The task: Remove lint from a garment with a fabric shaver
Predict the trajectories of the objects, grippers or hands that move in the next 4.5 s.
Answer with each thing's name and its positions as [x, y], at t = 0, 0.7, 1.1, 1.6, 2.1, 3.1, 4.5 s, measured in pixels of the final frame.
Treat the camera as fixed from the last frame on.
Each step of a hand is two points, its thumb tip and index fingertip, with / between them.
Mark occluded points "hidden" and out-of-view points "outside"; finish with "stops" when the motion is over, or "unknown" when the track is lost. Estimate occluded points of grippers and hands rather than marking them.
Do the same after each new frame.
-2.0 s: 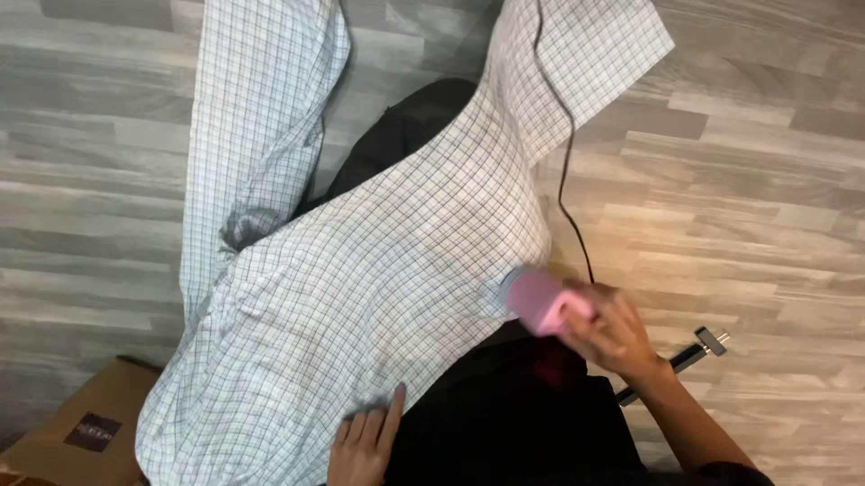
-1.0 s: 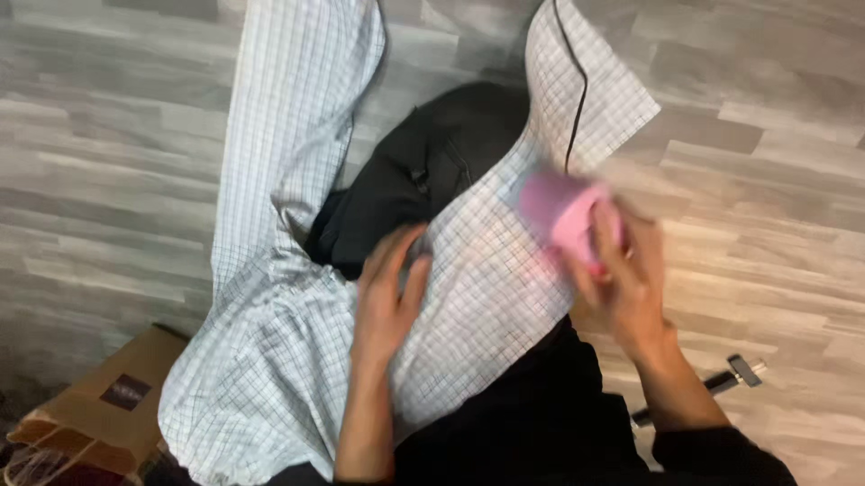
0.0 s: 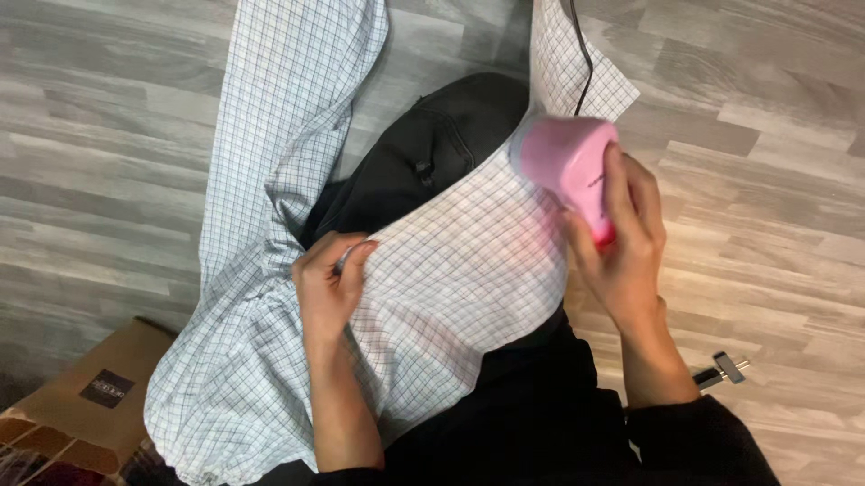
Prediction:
pink fabric shaver: [573, 167] [541, 185] [460, 316] [573, 288] [601, 250] [586, 203] [374, 310]
light blue plaid pants: [297, 290] [305, 295] [303, 295] [306, 306] [306, 301] [310, 289] [253, 314]
left hand: [372, 243]/[374, 247] [308, 269]/[310, 274] [309, 270]/[310, 272] [309, 272]/[311, 273] [308, 271]/[309, 269] [308, 269]/[309, 270] [313, 265]/[318, 266]
right hand: [568, 212]/[612, 158] [542, 226]/[561, 175] [483, 338]/[460, 329] [575, 320]/[593, 309] [596, 290]/[635, 257] [590, 249]/[618, 194] [402, 336]/[373, 318]

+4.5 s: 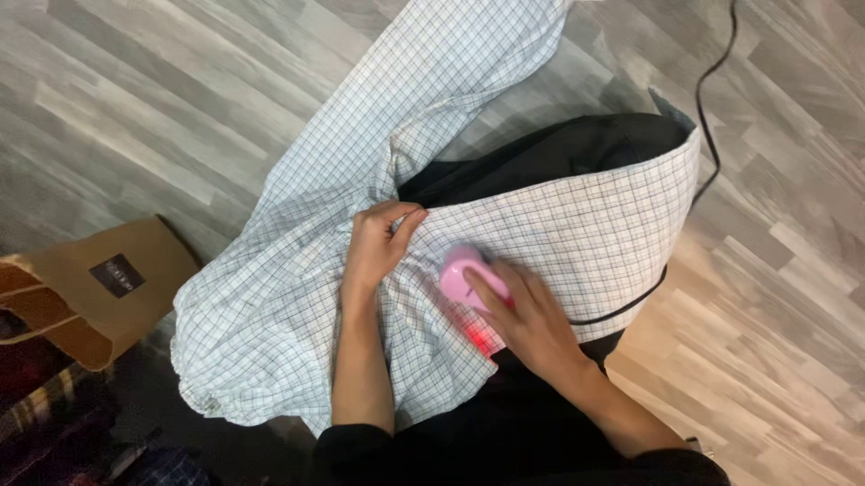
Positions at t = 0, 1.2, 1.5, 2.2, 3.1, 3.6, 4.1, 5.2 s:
pink fabric shaver: [469, 281] [537, 318] [628, 270] [572, 319] [672, 245] [610, 251] [669, 248] [682, 207]
light blue plaid pants: [349, 243] [400, 247] [405, 250] [405, 244] [400, 239] [411, 244] [395, 245] [430, 235]
left hand: [425, 219]/[428, 222] [422, 212]/[423, 218] [420, 213]/[422, 218] [421, 213]/[420, 213] [525, 364]/[534, 361] [528, 261]/[543, 237] [556, 205]/[551, 199] [524, 198]/[530, 204]
right hand: [483, 314]/[470, 286] [551, 350]/[530, 323] [615, 297]/[618, 274] [588, 332]/[576, 320] [644, 285]/[695, 254] [610, 283]/[623, 250] [644, 281]/[691, 249] [659, 251]/[685, 212]

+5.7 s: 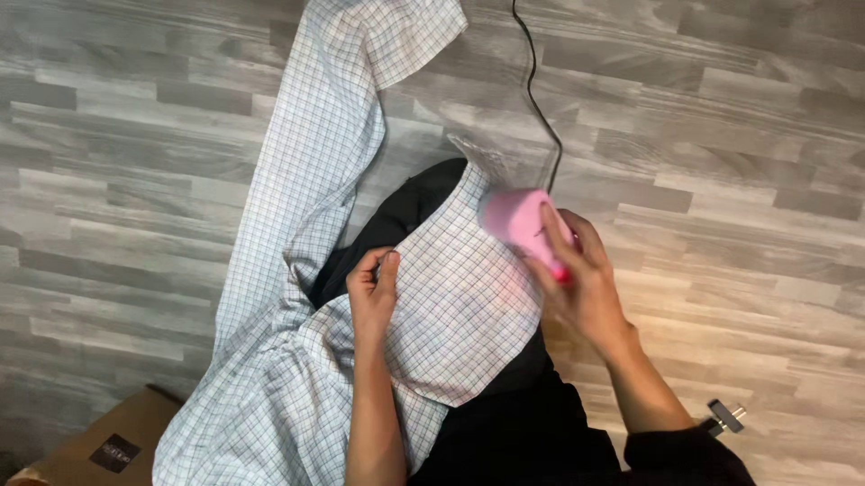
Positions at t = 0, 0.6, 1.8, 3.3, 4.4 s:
pink fabric shaver: [527, 225] [560, 259] [559, 302] [483, 280] [354, 328]
light blue plaid pants: [324, 321] [328, 318] [320, 326] [287, 328] [279, 335]
left hand: [394, 260]/[402, 259] [393, 261]/[401, 261] [394, 259]/[400, 256] [369, 308]/[357, 311] [340, 284]/[349, 282]
right hand: [526, 264]/[536, 217] [564, 295]/[582, 247] [568, 349]/[581, 296] [490, 316]/[489, 282] [374, 350]/[349, 330]

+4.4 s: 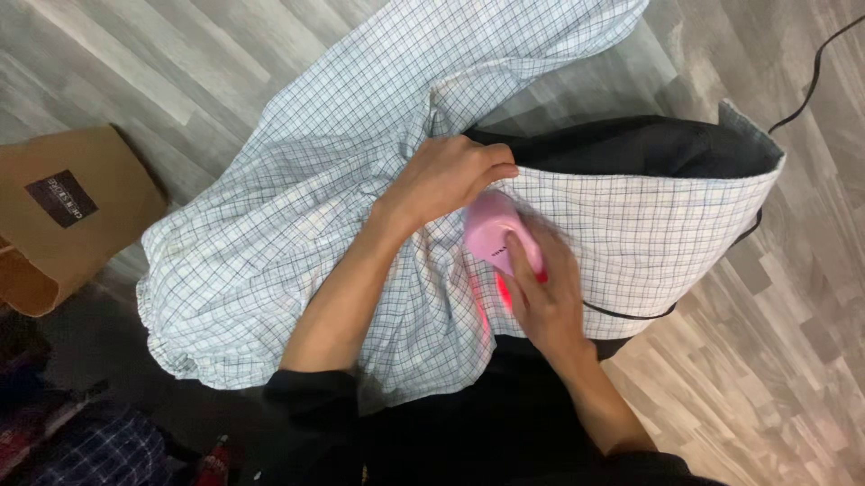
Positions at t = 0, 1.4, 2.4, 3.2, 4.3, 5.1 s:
pink fabric shaver: [499, 236] [619, 237] [746, 235] [585, 297] [735, 268] [622, 328]
left hand: [511, 180]/[513, 181] [518, 187]/[518, 185] [514, 175]/[489, 188] [510, 173]/[498, 181] stops
right hand: [498, 270]/[503, 239] [602, 275]/[640, 241] [703, 266]/[789, 254] [587, 326]/[603, 300] [703, 308]/[776, 280] [603, 361]/[638, 342]

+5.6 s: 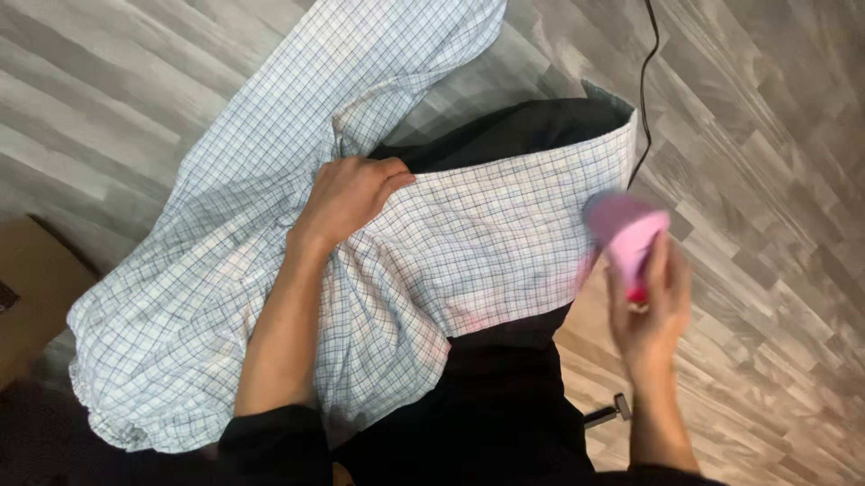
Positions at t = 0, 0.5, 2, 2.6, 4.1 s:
pink fabric shaver: [627, 236] [674, 165] [566, 292] [542, 325] [667, 162]
light blue plaid pants: [300, 205] [305, 202] [302, 206] [302, 206] [346, 231]
right hand: [611, 272]/[659, 243] [661, 214]/[712, 167] [581, 330]/[578, 298] [560, 359]/[555, 334] [656, 212]/[709, 160]

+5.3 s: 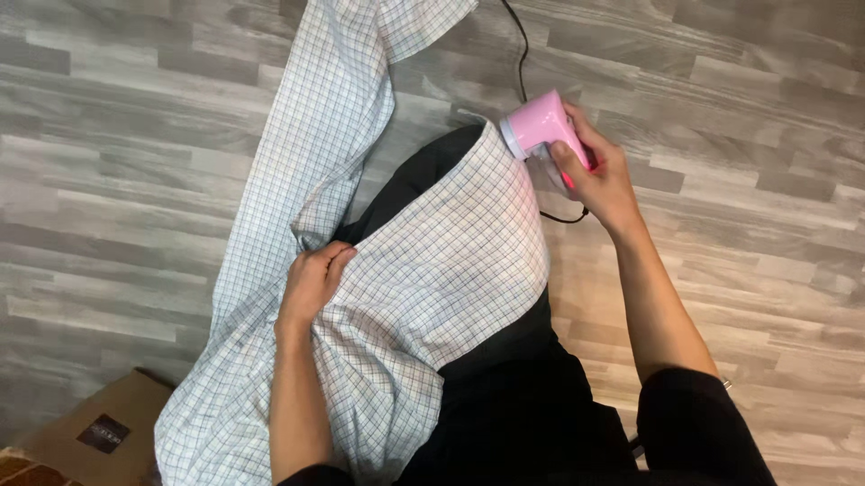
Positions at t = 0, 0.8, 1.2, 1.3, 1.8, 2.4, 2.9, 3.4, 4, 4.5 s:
pink fabric shaver: [543, 130] [561, 196] [558, 257] [556, 286] [559, 271] [511, 193] [510, 247] [552, 266] [509, 297] [555, 167]
right hand: [551, 151]/[560, 111] [571, 202]/[571, 180] [564, 292]/[577, 250] [568, 317]/[575, 281] [569, 294]/[583, 260] [518, 227]/[523, 185] [528, 271]/[518, 242] [570, 298]/[562, 273] [531, 317]/[513, 300] [562, 203]/[578, 149]

